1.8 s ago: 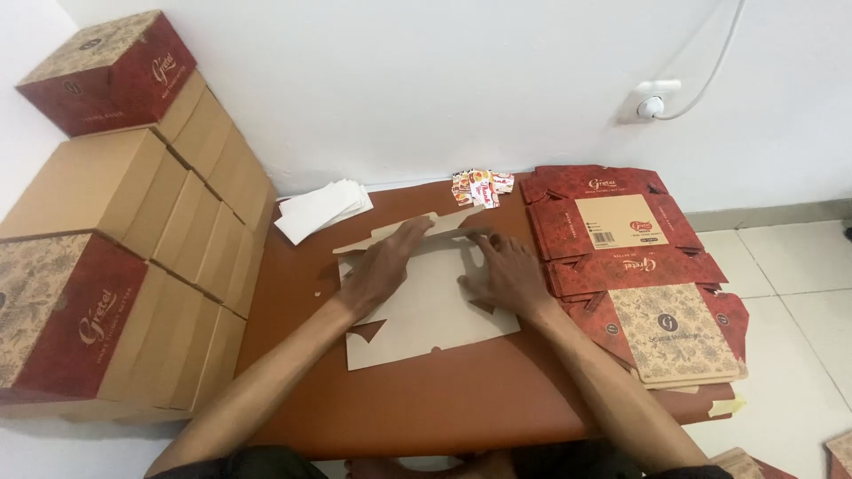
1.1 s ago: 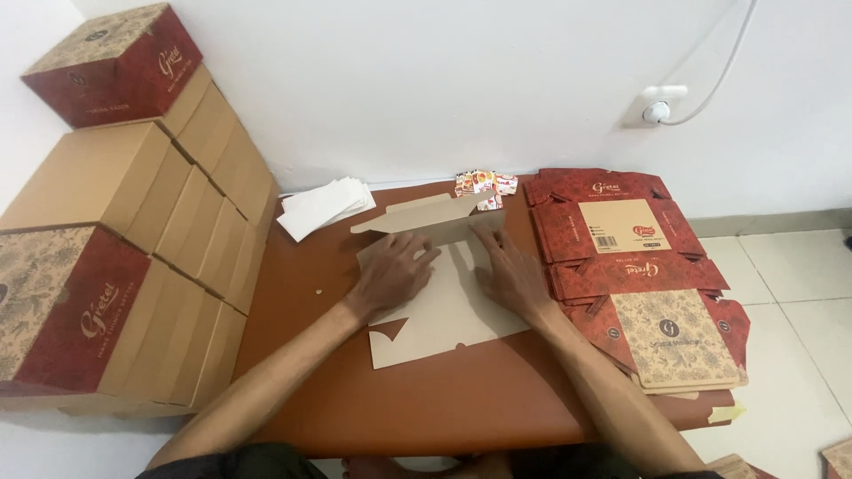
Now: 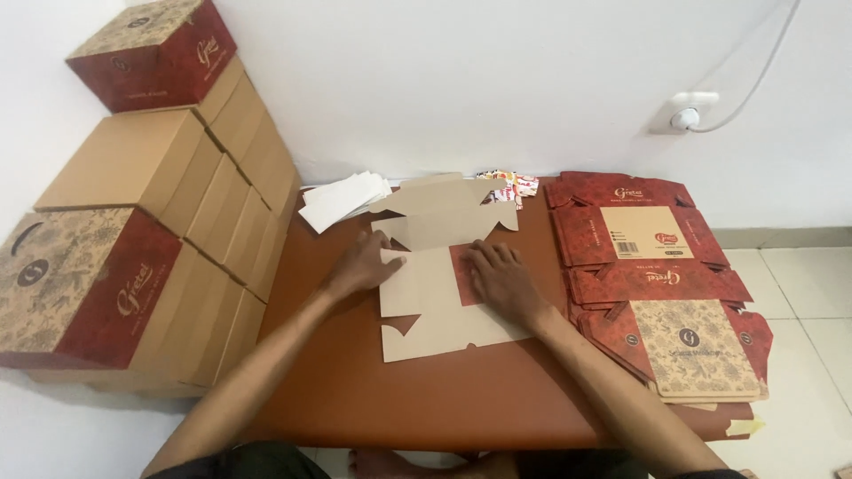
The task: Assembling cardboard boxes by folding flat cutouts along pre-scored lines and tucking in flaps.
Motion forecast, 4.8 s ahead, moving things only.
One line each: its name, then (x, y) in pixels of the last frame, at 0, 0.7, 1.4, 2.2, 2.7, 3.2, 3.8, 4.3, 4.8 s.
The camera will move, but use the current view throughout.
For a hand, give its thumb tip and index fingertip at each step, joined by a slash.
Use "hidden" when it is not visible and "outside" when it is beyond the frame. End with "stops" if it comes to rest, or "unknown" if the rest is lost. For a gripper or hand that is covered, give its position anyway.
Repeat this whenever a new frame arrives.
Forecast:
red and tan folding cardboard box: (445, 273) (453, 271) (452, 271) (457, 264) (457, 258) (456, 252) (451, 260) stops
left hand: (398, 264)/(385, 249) (436, 298)/(439, 269) (433, 297)/(436, 250) (413, 295)/(405, 270) (413, 289)/(402, 253) (463, 319)/(462, 276) (441, 336)/(448, 297) (409, 345)/(410, 300) (400, 321)/(423, 291)
right hand: (473, 268)/(466, 254) (464, 278)/(464, 257) (485, 294)/(475, 234) (491, 271)/(496, 251) (468, 292)/(454, 271) (467, 285)/(455, 265) (482, 289)/(475, 293) (481, 306)/(494, 288) (472, 327)/(462, 294)

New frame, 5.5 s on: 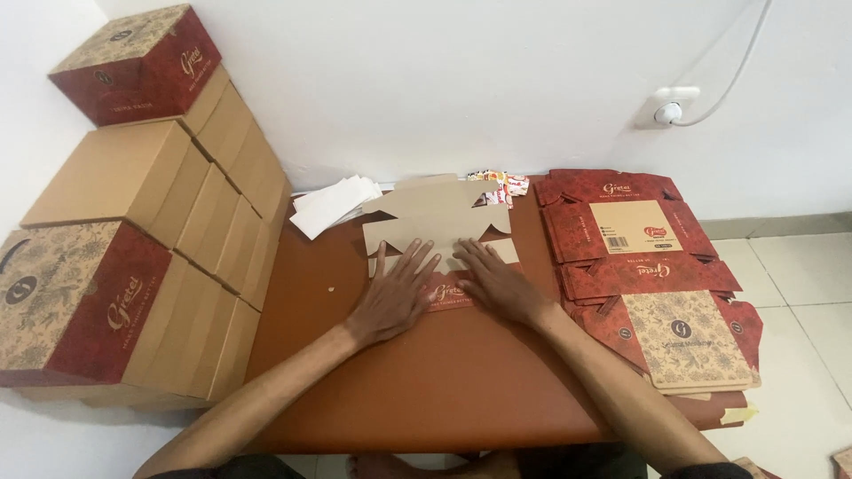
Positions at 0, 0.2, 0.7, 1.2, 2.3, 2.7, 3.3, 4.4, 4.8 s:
red and tan folding cardboard box: (438, 249) (439, 248) (438, 248) (441, 255) (445, 274) (466, 267) (498, 239) (496, 240) (504, 231)
left hand: (434, 292)/(438, 258) (438, 290)/(435, 249) (434, 294)/(438, 260) (432, 305)/(435, 272) (416, 327)/(443, 303) (403, 318)/(427, 313) (464, 326)/(475, 321) (455, 361)/(460, 312) (437, 310)/(443, 297)
right hand: (460, 282)/(456, 253) (460, 281)/(457, 261) (452, 296)/(456, 261) (479, 246)/(500, 214) (499, 251)/(493, 227) (524, 220)/(511, 222) (557, 215)/(556, 210) (521, 332)/(495, 275) (504, 265)/(500, 270)

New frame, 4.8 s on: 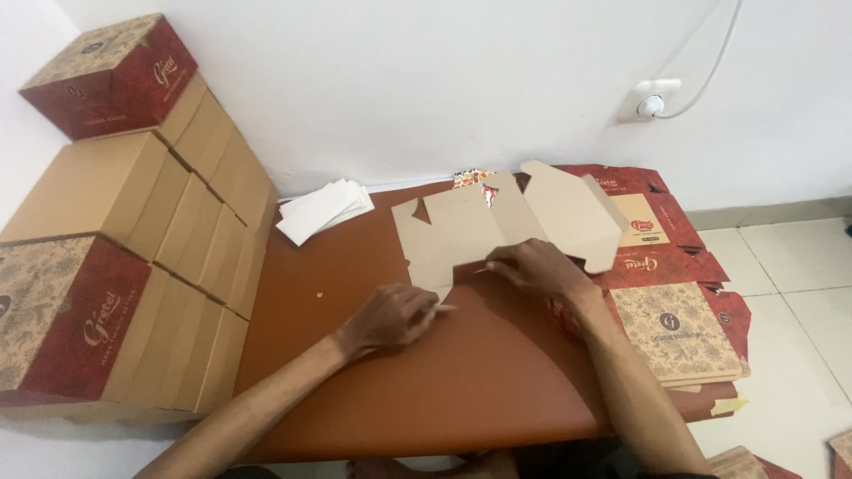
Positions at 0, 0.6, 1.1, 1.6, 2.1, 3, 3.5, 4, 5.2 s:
red and tan folding cardboard box: (493, 233) (488, 246) (491, 247) (490, 246) (490, 247) (482, 241) (477, 240) (467, 241) (468, 237)
left hand: (429, 314)/(435, 300) (431, 283)/(441, 275) (441, 288)/(441, 270) (440, 289)/(440, 276) (445, 295)/(442, 283) (447, 295)/(438, 291) (443, 294)/(435, 289) (445, 295)/(438, 292) (439, 300)/(441, 294)
right hand: (494, 266)/(490, 272) (458, 287)/(455, 284) (454, 290)/(453, 288) (457, 285)/(451, 282) (460, 292)/(454, 271) (501, 282)/(498, 277) (478, 272)/(488, 273) (464, 288)/(470, 280) (459, 289)/(461, 288)

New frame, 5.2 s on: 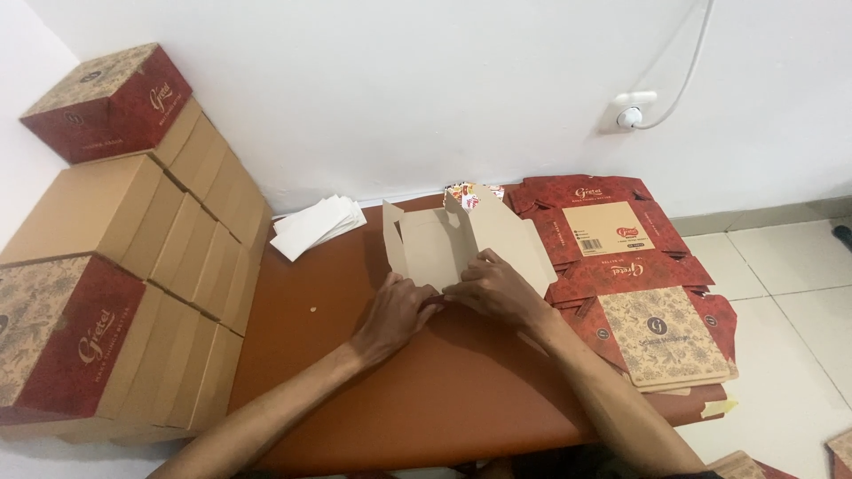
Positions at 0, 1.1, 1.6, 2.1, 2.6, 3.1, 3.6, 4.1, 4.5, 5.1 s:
red and tan folding cardboard box: (455, 245) (453, 245) (453, 246) (446, 246) (443, 247) (432, 245) (421, 299) (389, 299) (402, 294) (402, 289)
left hand: (429, 308)/(431, 301) (433, 305)/(433, 301) (430, 306)/(430, 299) (434, 305)/(431, 301) (437, 304)/(430, 300) (441, 310)/(436, 304) (451, 394)/(488, 328) (465, 337)/(452, 270) (434, 263)/(434, 252) (443, 344)/(436, 282)
right hand: (448, 296)/(450, 294) (446, 296)/(448, 291) (448, 296)/(449, 290) (472, 264)/(476, 260) (477, 279)/(479, 254) (504, 259)/(492, 253) (476, 247)/(469, 235) (466, 258)/(459, 255) (445, 350)/(450, 311) (457, 300)/(463, 290)

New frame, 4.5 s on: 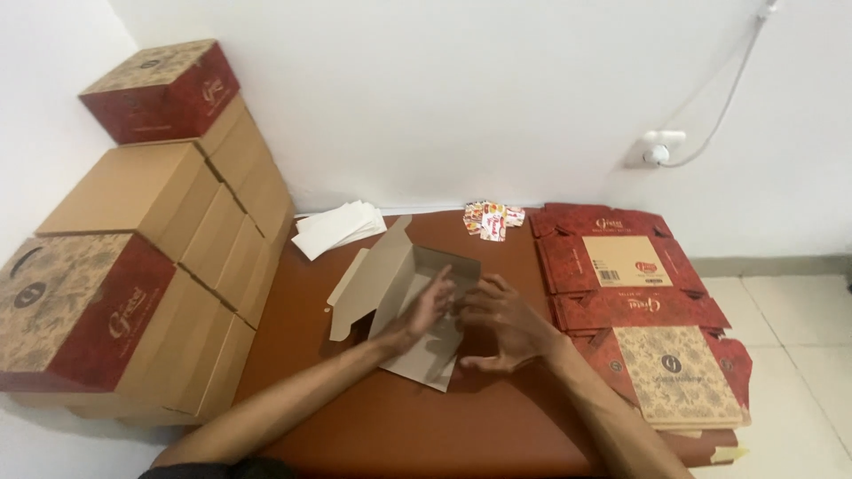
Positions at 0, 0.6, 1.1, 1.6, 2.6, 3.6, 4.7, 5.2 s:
red and tan folding cardboard box: (415, 309) (411, 304) (408, 312) (412, 304) (411, 292) (413, 291) (446, 294) (446, 294)
left hand: (449, 279)/(448, 268) (455, 362)/(450, 299) (451, 381)/(449, 357) (422, 325)/(427, 319) (432, 313)/(436, 293) (425, 317)/(427, 295) (405, 314)/(414, 316) (400, 310)/(418, 305)
right hand: (457, 368)/(463, 329) (470, 318)/(476, 308) (457, 312)/(472, 314) (498, 285)/(498, 292) (458, 310)/(469, 300) (456, 317)/(463, 306) (477, 296)/(455, 292) (495, 274)/(465, 275)

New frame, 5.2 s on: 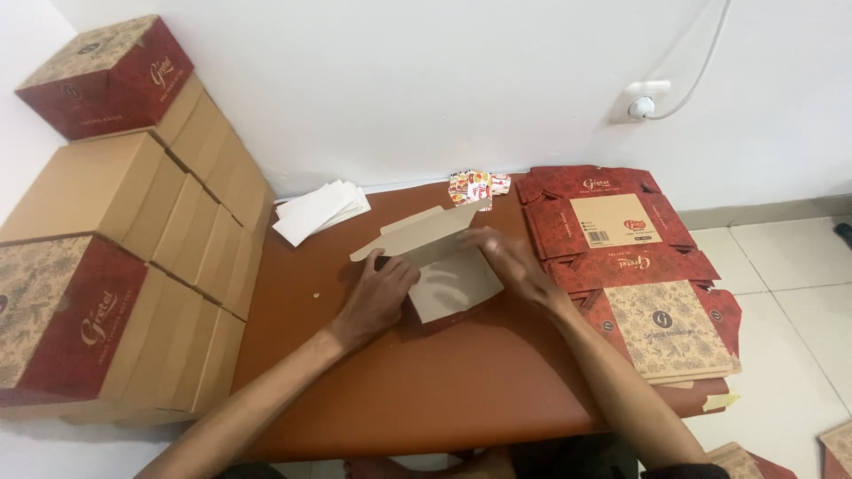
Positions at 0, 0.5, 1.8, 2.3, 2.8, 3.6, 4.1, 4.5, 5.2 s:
colorful thank-you card: (479, 190) (479, 190) (444, 270) stops
white paper sheet: (313, 214) (313, 214) (313, 214) (313, 214) (313, 214) (313, 214) (310, 201) stops
left hand: (395, 287)/(413, 282) (385, 284)/(410, 269) (386, 293)/(404, 278) (385, 287)/(400, 279) (379, 285)/(400, 277) (325, 231)/(307, 204) (302, 219)/(304, 216) (297, 193)/(299, 196) (304, 206)/(307, 211)
right hand: (491, 247)/(460, 250) (483, 212)/(500, 195) (456, 276)/(449, 261) (491, 204)/(487, 174) (489, 198)/(478, 183) (483, 189)/(471, 179) (478, 187)/(470, 181) (484, 188)/(471, 182) (483, 195)/(472, 185)

